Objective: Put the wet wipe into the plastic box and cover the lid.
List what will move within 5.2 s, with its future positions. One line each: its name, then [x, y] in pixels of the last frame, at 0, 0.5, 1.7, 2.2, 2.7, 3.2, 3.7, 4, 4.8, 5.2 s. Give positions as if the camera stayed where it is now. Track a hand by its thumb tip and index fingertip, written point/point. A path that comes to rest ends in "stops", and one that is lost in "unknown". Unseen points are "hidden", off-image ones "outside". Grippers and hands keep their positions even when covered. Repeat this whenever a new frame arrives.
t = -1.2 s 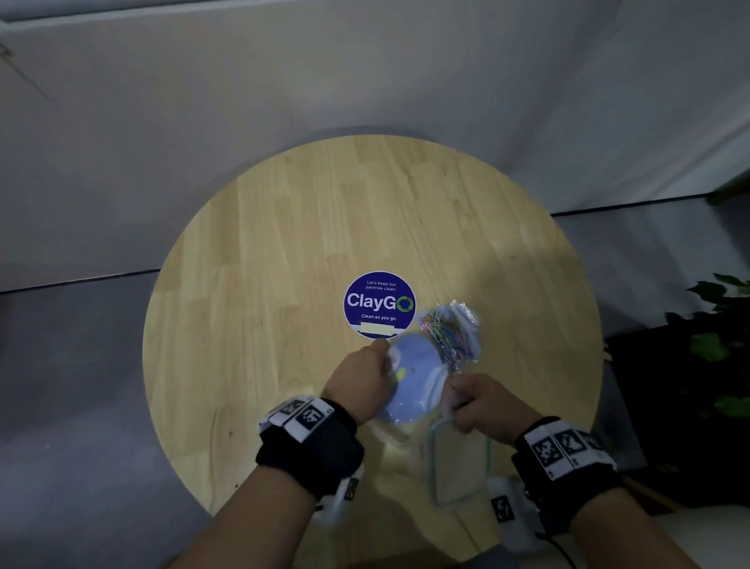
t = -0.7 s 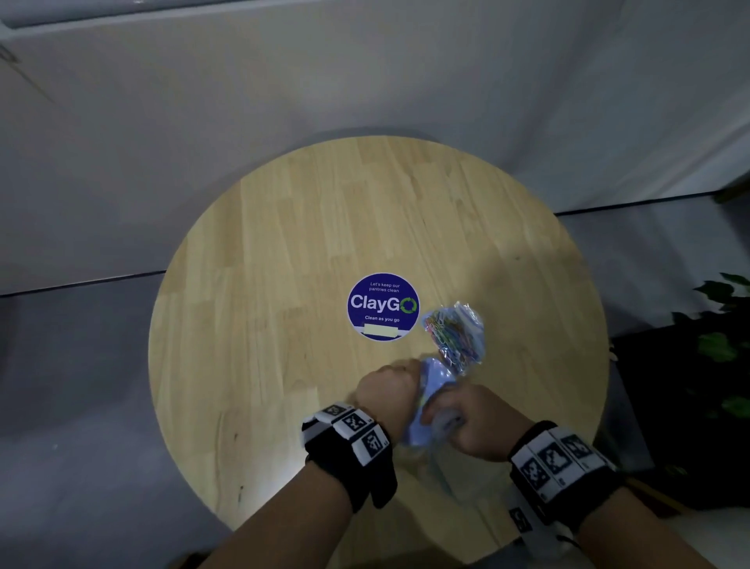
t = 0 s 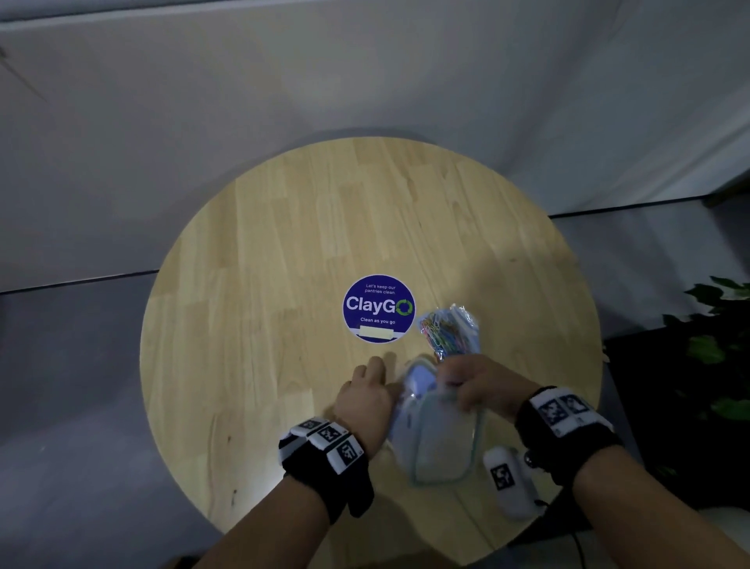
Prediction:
blue wet wipe packet: [415, 401] [415, 401] [382, 365] [382, 357] [379, 359] [373, 361] [370, 355] [371, 349] [375, 351] [377, 353]
clear lid with green rim: [444, 435] [426, 396] [383, 363] [384, 355] [381, 357] [374, 359] [371, 353] [373, 347] [376, 349] [379, 350]
clear plastic box: [410, 429] [415, 406] [376, 373] [373, 367] [370, 366] [367, 365] [360, 359] [361, 352] [365, 357] [368, 360]
left hand: [401, 403]/[401, 389] [378, 398]/[383, 385] [348, 388]/[339, 377] [320, 360]/[341, 372] [349, 378]/[340, 372] [357, 373]/[339, 381] [352, 373]/[329, 385] [354, 362]/[333, 358] [351, 375]/[331, 374] [357, 378]/[329, 338]
right hand: [463, 407]/[452, 399] [457, 384]/[449, 358] [411, 340]/[414, 336] [414, 332]/[420, 332] [409, 334]/[415, 337] [402, 334]/[405, 344] [406, 313]/[402, 318] [405, 307]/[404, 326] [398, 317]/[407, 325] [402, 318]/[412, 311]

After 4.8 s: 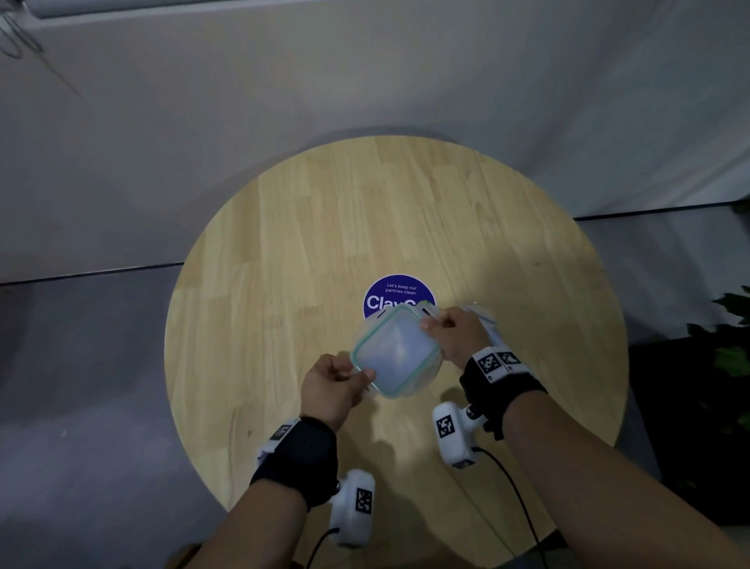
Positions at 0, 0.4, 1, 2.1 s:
left hand: [373, 375]/[353, 373] [378, 378]/[351, 337] [379, 373]/[380, 329] [379, 386]/[370, 349]
right hand: [420, 318]/[428, 326] [424, 319]/[434, 312] [425, 319]/[425, 330] [434, 357]/[439, 358]

